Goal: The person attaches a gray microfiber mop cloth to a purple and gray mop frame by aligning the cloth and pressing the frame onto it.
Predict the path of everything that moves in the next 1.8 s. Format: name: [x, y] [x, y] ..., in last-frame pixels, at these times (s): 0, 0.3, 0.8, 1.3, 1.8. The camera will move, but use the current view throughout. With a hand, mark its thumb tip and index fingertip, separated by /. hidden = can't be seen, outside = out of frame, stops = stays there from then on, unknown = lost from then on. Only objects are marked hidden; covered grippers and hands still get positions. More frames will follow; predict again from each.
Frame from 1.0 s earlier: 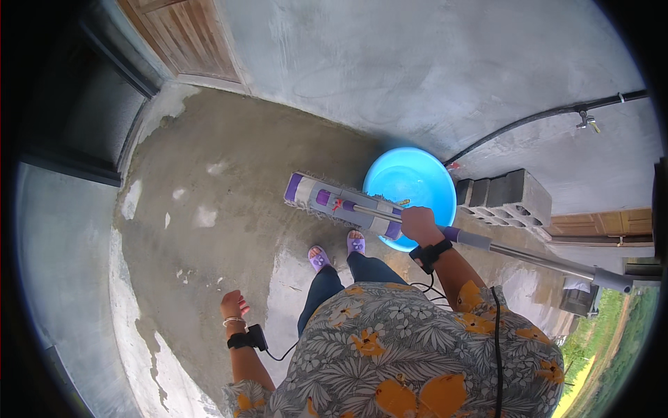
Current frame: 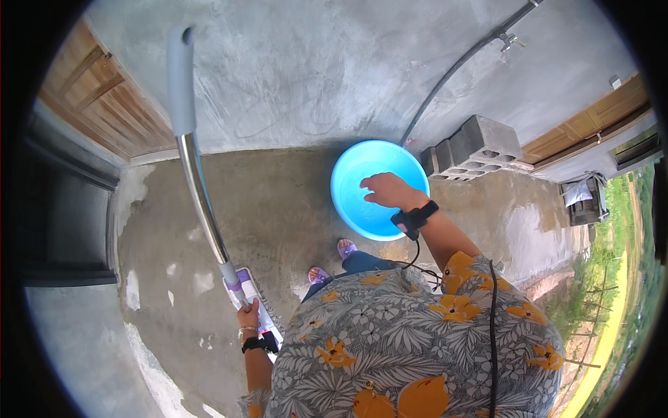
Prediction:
purple and gray flat mop: [234, 284] [246, 379] [276, 397] [278, 398] [230, 393]
left hand: [256, 299]/[256, 310] [274, 361]/[276, 366] [293, 370]/[295, 372] [279, 362]/[282, 364] [231, 357]/[234, 359]
right hand: [368, 203]/[364, 193] [439, 199]/[445, 197] [387, 216]/[387, 215] [330, 180]/[332, 181] [203, 165]/[204, 164]

